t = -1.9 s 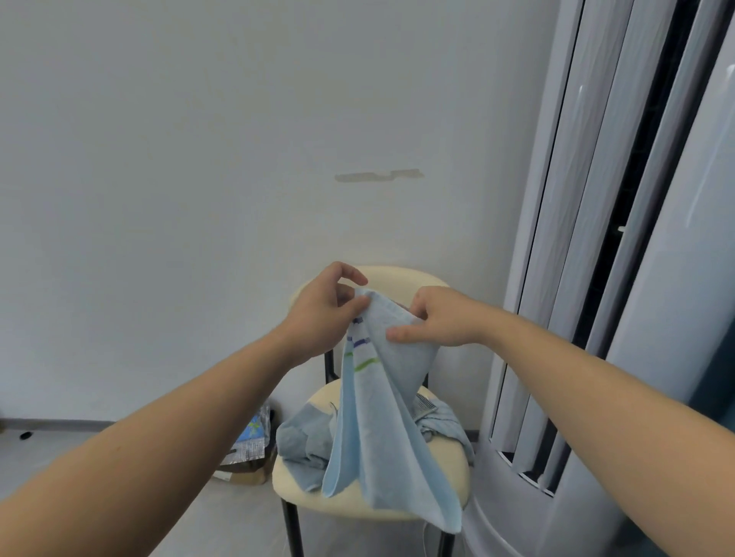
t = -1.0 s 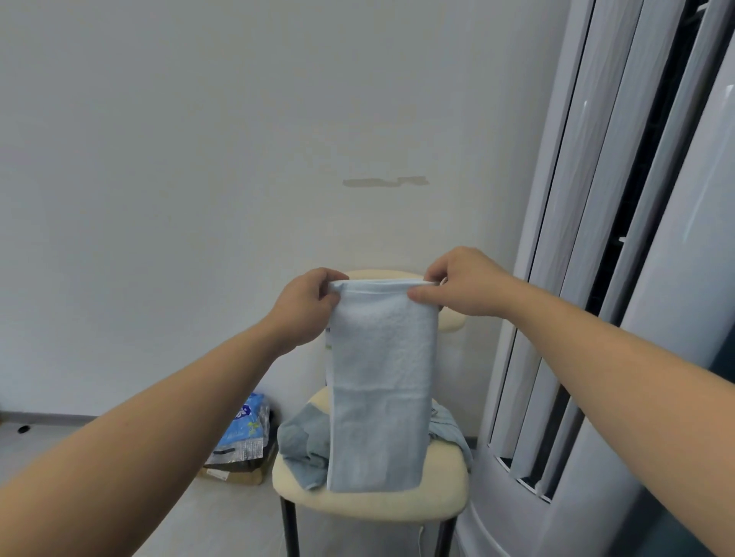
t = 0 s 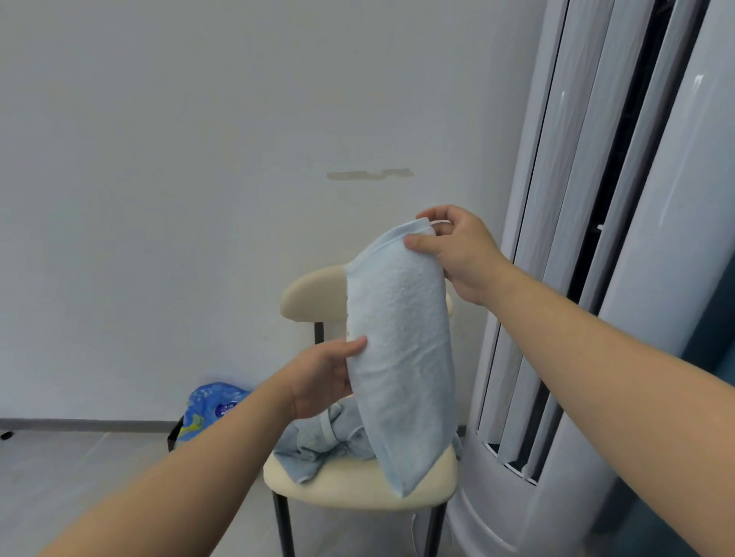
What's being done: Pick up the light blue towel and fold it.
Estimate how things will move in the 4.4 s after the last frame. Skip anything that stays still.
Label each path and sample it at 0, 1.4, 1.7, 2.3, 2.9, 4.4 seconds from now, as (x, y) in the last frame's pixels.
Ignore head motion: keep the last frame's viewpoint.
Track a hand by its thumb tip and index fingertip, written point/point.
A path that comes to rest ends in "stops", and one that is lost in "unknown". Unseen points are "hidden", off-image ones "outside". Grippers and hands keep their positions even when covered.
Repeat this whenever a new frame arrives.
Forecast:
light blue towel: (401, 350) (390, 369) (393, 365) (403, 342) (381, 358) (356, 364)
left hand: (372, 338)/(384, 346) (360, 357)/(362, 330) (365, 327)/(358, 321) (376, 331)/(382, 347) (354, 355)/(360, 358) (340, 377)/(334, 358)
right hand: (405, 242)/(416, 223) (420, 346)/(408, 309) (422, 337)/(412, 317) (419, 288)/(422, 298) (403, 356)/(396, 359) (367, 361)/(370, 344)

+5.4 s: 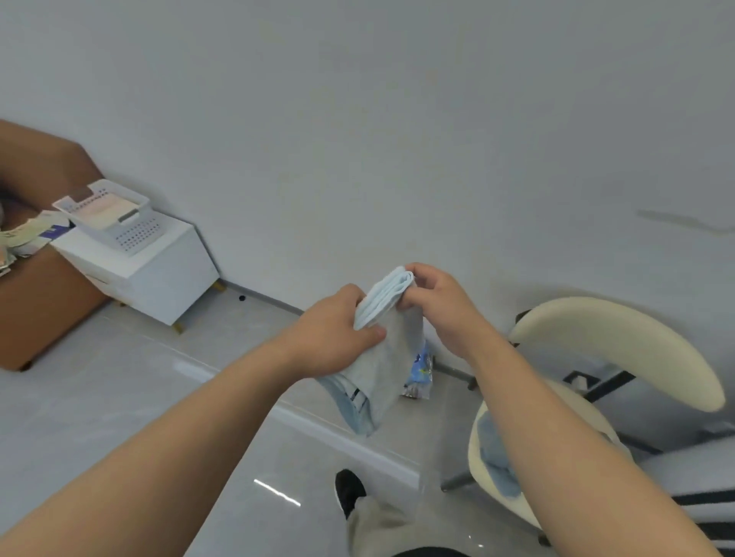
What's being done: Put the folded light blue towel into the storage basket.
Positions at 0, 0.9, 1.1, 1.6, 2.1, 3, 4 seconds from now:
light blue towel: (379, 350) (90, 161) (49, 150) (49, 147) (78, 169) (92, 185) (56, 136)
left hand: (385, 325)/(368, 311) (94, 155)/(95, 146) (57, 143)/(58, 140) (58, 155)/(59, 156) (90, 188)/(98, 190) (98, 214)/(121, 203) (114, 159)/(125, 167)
right hand: (404, 308)/(390, 291) (154, 176)/(143, 196) (128, 179)/(117, 194) (103, 179)/(108, 187) (108, 197)/(132, 194) (110, 221)/(133, 206) (124, 175)/(124, 170)

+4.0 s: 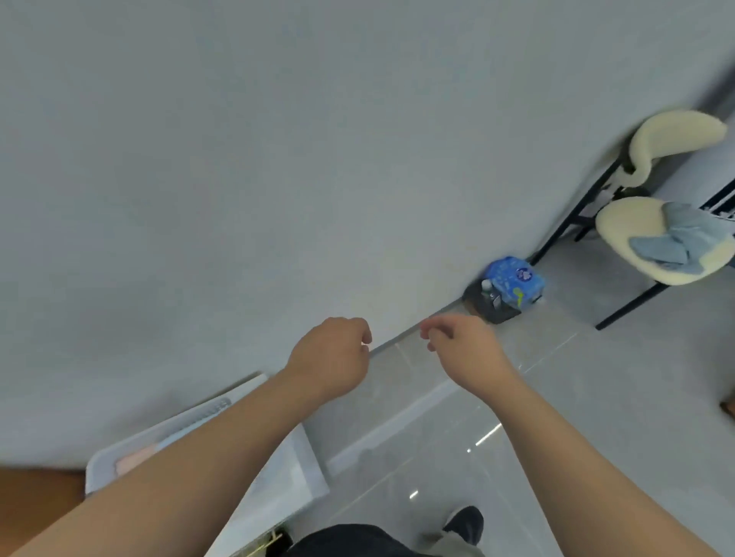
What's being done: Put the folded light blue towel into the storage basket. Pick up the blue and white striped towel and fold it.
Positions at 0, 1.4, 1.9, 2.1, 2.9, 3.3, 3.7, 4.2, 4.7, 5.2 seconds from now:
blue and white striped towel: (712, 227) (712, 227) (712, 227) (712, 227) (704, 210) outside outside outside outside outside
left hand: (359, 339)/(367, 337) outside outside outside outside outside outside outside outside outside
right hand: (438, 331)/(417, 329) outside outside outside (727, 219)/(703, 219) outside outside outside outside outside

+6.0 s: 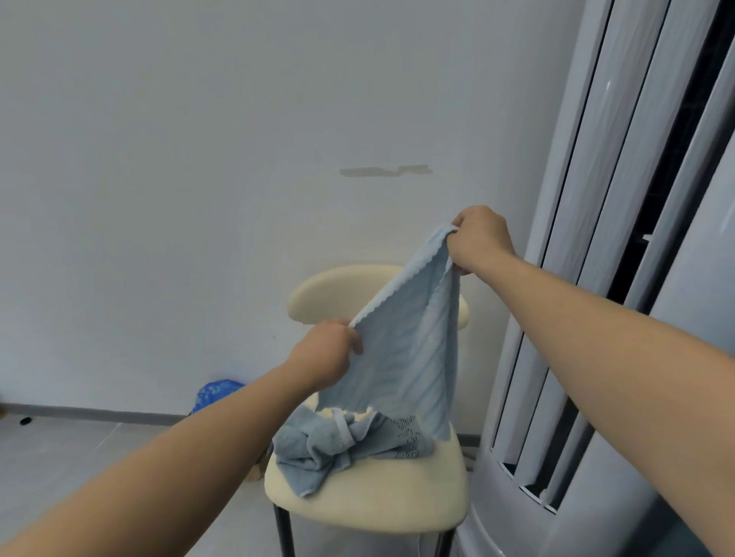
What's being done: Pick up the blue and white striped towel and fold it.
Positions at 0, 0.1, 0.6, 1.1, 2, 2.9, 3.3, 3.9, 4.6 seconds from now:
blue and white striped towel: (408, 345) (407, 344) (413, 363) (382, 375) (383, 383) (381, 381) (340, 409) (367, 406) (361, 416)
left hand: (335, 350)/(358, 350) (337, 352)/(359, 344) (421, 373)/(399, 376) (340, 337)/(306, 330) (312, 331)/(310, 323) (334, 309)/(327, 293) (360, 308)/(362, 279) (354, 331)/(357, 326) (349, 330)/(369, 314)
right hand: (469, 243)/(455, 244) (465, 241)/(449, 241) (460, 248)/(445, 250) (493, 283)/(482, 293) (504, 323)/(500, 327) (502, 340)/(501, 338) (362, 335)/(363, 326) (397, 323)/(387, 315) (387, 309)/(394, 295)

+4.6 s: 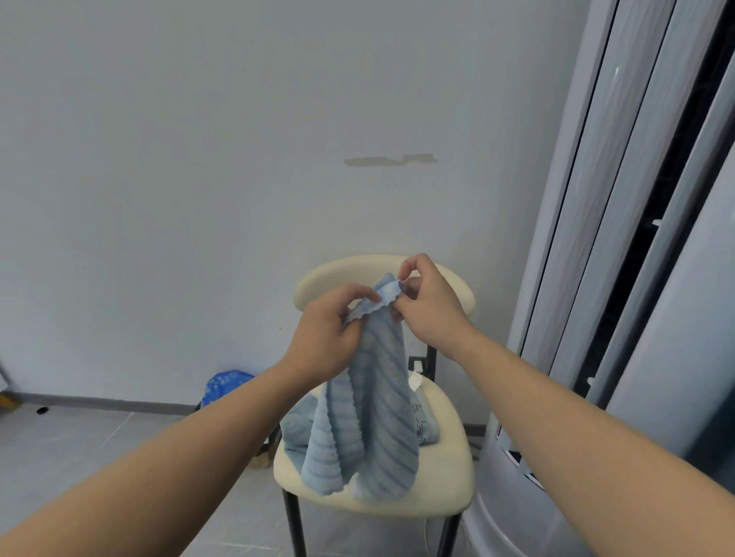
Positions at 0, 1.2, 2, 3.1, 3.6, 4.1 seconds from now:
blue and white striped towel: (367, 402) (361, 400) (377, 404) (399, 354) (387, 353) (387, 348)
left hand: (355, 317)/(375, 301) (380, 296)/(369, 287) (365, 325)/(361, 332) (310, 354)/(294, 357) (300, 313)/(297, 309) (292, 314)/(275, 318)
right hand: (393, 296)/(400, 281) (381, 282)/(392, 292) (376, 281)/(375, 285) (482, 241)/(479, 245) (506, 252)/(503, 256) (505, 254)/(502, 254)

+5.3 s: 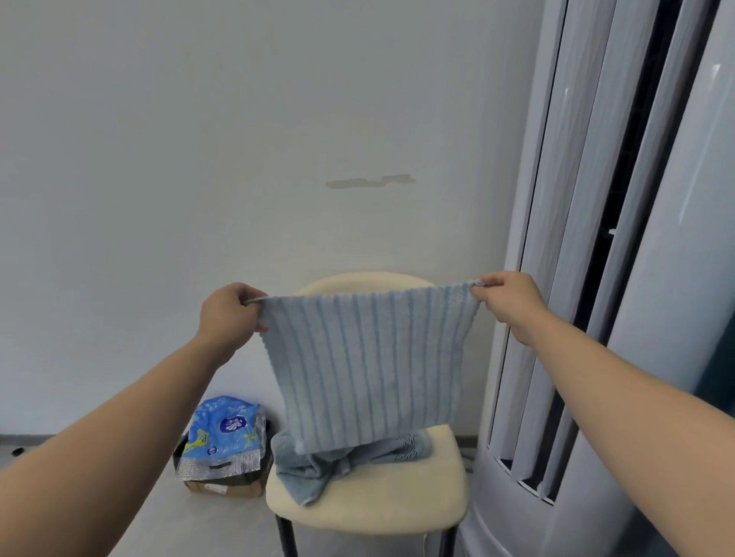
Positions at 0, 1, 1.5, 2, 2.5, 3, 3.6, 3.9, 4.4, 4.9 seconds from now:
blue and white striped towel: (367, 365) (356, 374) (355, 316) (357, 441) (353, 472) (355, 450) (353, 455) (353, 453) (357, 445) (356, 435)
left hand: (253, 307)/(265, 305) (251, 309)/(262, 304) (256, 272)/(263, 268) (252, 452)/(261, 447) (254, 485)/(262, 482) (281, 417)/(287, 417) (297, 431)/(299, 430) (297, 428)/(295, 430) (300, 427)/(298, 433) (288, 406)/(288, 407)
right hand: (471, 289)/(471, 286) (464, 300)/(459, 295) (455, 271)/(451, 267) (468, 427)/(459, 428) (476, 468)/(466, 476) (427, 411)/(422, 410) (411, 420)/(407, 421) (414, 414)/(410, 415) (420, 399)/(414, 399) (428, 392)/(428, 398)

